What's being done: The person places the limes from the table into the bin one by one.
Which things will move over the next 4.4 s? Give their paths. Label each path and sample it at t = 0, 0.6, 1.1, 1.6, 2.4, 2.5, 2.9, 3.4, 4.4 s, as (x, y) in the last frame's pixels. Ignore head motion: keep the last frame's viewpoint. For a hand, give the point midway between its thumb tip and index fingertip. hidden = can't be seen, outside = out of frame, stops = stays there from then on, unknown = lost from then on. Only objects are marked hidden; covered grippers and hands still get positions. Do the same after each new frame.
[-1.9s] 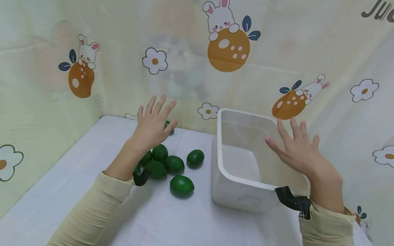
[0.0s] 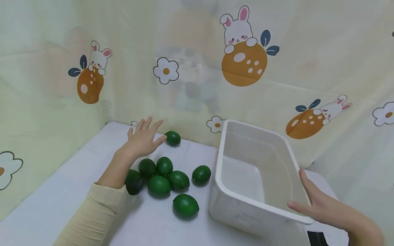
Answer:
white plastic bin: (257, 178) (252, 172) stops
green lime: (164, 166) (164, 166) (164, 166) (164, 166) (167, 166) (167, 166) (168, 166) (168, 160) (192, 140)
right hand: (296, 179) (291, 189) (297, 186) stops

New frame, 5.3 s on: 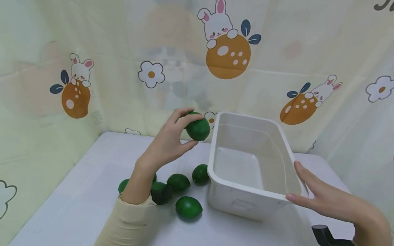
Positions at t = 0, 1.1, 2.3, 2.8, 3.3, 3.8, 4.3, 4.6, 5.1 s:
green lime: (198, 127) (234, 140) (238, 150) (240, 181) stops
left hand: (207, 130) (243, 143) (246, 150) (243, 148) (238, 143) (207, 122) (195, 145) (194, 155) (206, 162)

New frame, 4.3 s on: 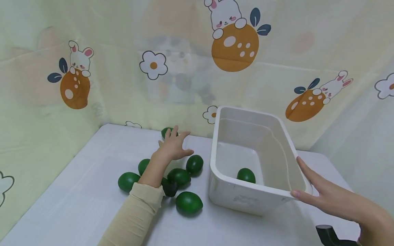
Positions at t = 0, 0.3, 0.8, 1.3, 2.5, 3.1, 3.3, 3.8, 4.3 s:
green lime: (195, 164) (195, 164) (195, 164) (195, 165) (193, 154) (195, 134) (197, 129) (213, 126) (236, 137)
left hand: (198, 140) (196, 150) (209, 158) (207, 167) (203, 154) (207, 135) (210, 132) (227, 132) (249, 145)

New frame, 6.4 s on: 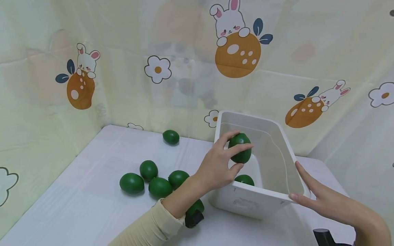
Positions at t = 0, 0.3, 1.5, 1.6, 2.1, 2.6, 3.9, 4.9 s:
green lime: (239, 148) (243, 150) (250, 177) stops
left hand: (253, 153) (254, 153) (185, 113) (176, 115) (175, 132) (180, 135) (180, 140) (179, 139)

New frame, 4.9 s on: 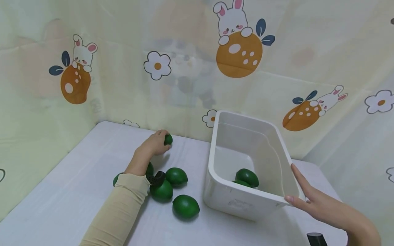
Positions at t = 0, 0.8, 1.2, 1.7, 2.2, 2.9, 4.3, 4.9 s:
green lime: (166, 139) (162, 146) (161, 146) (160, 147) (159, 145) (159, 140) (178, 130) (189, 131)
left hand: (176, 138) (173, 142) (174, 150) (172, 151) (171, 149) (172, 143) (192, 132) (203, 133)

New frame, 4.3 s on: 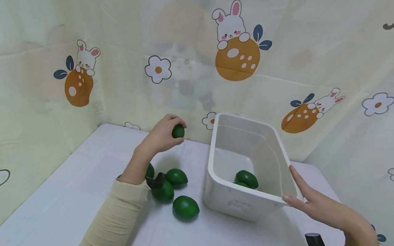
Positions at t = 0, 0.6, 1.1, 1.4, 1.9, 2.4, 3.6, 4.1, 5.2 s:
green lime: (177, 131) (188, 132) (218, 136) (228, 146) (230, 148) (230, 147) (230, 162) stops
left hand: (191, 133) (202, 134) (231, 144) (240, 154) (242, 158) (242, 157) (238, 155) (231, 148) (181, 164)

